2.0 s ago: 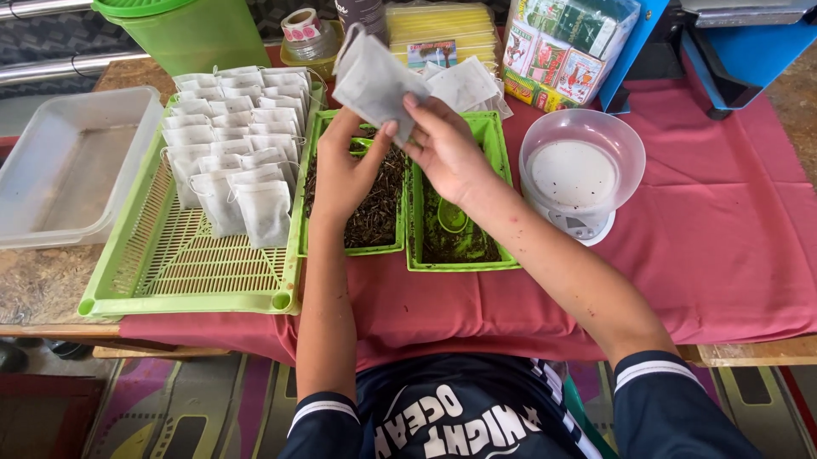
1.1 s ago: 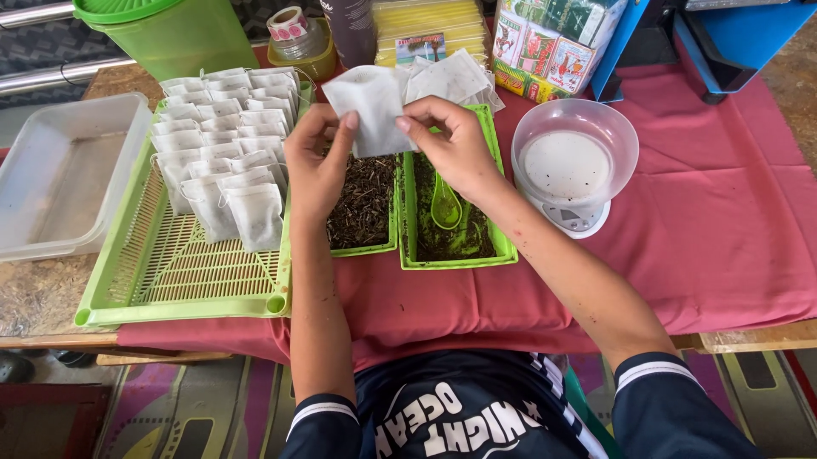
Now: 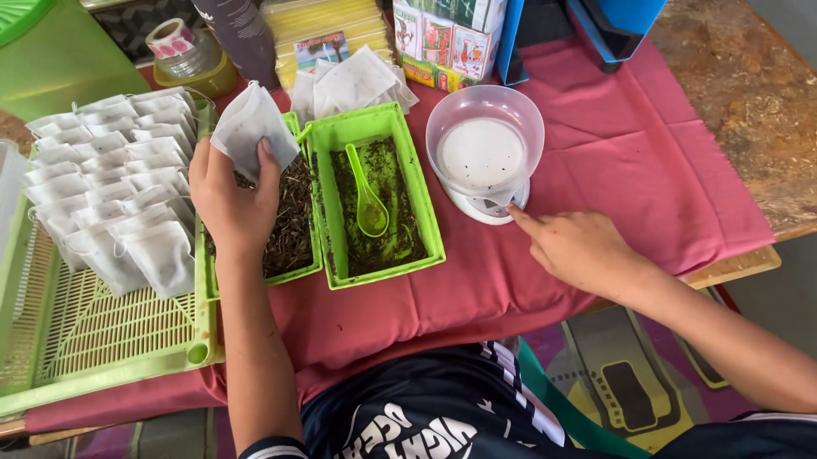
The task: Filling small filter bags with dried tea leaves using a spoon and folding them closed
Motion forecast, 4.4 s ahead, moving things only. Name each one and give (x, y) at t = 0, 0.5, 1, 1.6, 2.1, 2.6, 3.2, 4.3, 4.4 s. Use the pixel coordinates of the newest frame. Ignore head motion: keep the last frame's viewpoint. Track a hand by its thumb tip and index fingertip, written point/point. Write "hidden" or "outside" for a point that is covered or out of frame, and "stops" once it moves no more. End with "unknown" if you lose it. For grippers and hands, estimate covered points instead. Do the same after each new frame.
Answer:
white filter bag: (254, 130) (312, 106) (491, 75) (491, 91) (489, 98) (482, 107) stops
left hand: (259, 138)/(244, 153) (316, 122)/(303, 103) (499, 82)/(494, 69) (484, 75)/(459, 103) (479, 85)/(461, 104) (490, 116)/(472, 89) (357, 77)/(366, 95) (357, 88)/(351, 107) (357, 88)/(350, 107)
right hand: (541, 243)/(518, 222) (549, 232)/(524, 211) (518, 52)/(524, 82) (513, 67)/(511, 73) (506, 73)/(508, 81) (527, 64)/(528, 39) (566, 44)/(555, 44) (534, 66)/(524, 67) (535, 65)/(526, 67)

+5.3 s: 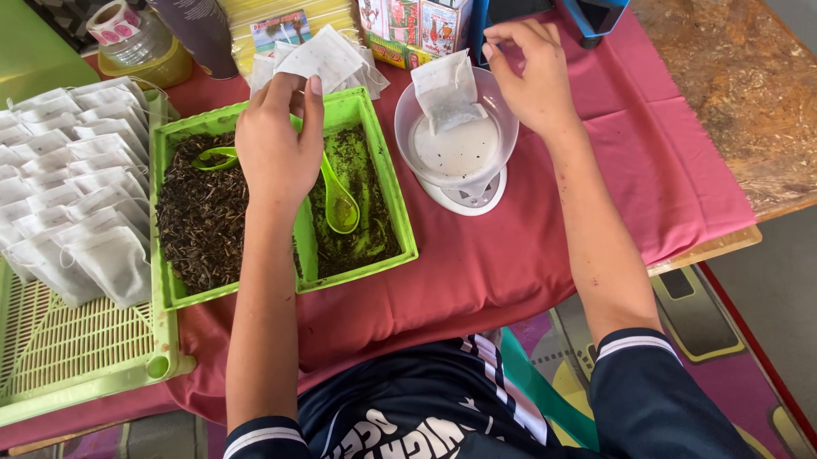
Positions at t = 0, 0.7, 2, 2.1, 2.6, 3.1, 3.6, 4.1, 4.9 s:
white filter bag: (448, 91) (447, 92) (408, 88) (376, 97) (236, 58) (51, 86) (65, 92) (110, 108) (82, 117)
green plastic spoon: (220, 158) (220, 158) (220, 158) (220, 158) (220, 158) (237, 156) (216, 137) (222, 151) (219, 134)
left hand: (313, 81)/(309, 100) (318, 85)/(312, 98) (366, 117)/(317, 57) (381, 134)/(321, 52) (276, 88)/(265, 65) (69, 121)/(35, 117) (55, 124)/(60, 103) (84, 137)/(73, 115) (49, 143)/(46, 138)
right hand: (490, 49)/(484, 36) (469, 71)/(465, 53) (432, 39)/(434, 47) (404, 49)/(399, 44) (284, 24)/(286, 26) (250, 132)/(265, 113) (224, 122)/(223, 112) (222, 128)/(222, 128) (243, 99)/(236, 98)

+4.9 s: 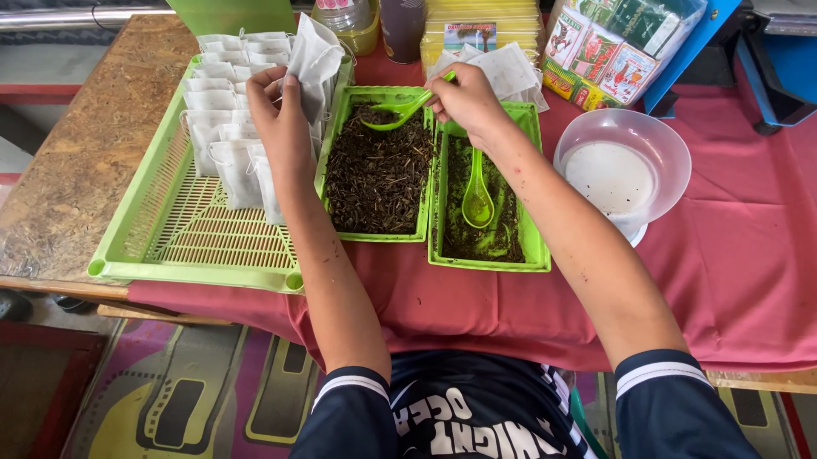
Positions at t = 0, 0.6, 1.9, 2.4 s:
white filter bag: (314, 66) (338, 74) (347, 70) (340, 66)
green plastic spoon: (400, 112) (401, 32) hidden (394, 18)
left hand: (287, 79)/(284, 74) (308, 81)/(304, 72) (324, 83)/(329, 75) (314, 81)/(319, 78)
right hand: (433, 89)/(426, 87) (451, 1)/(443, 11) unknown

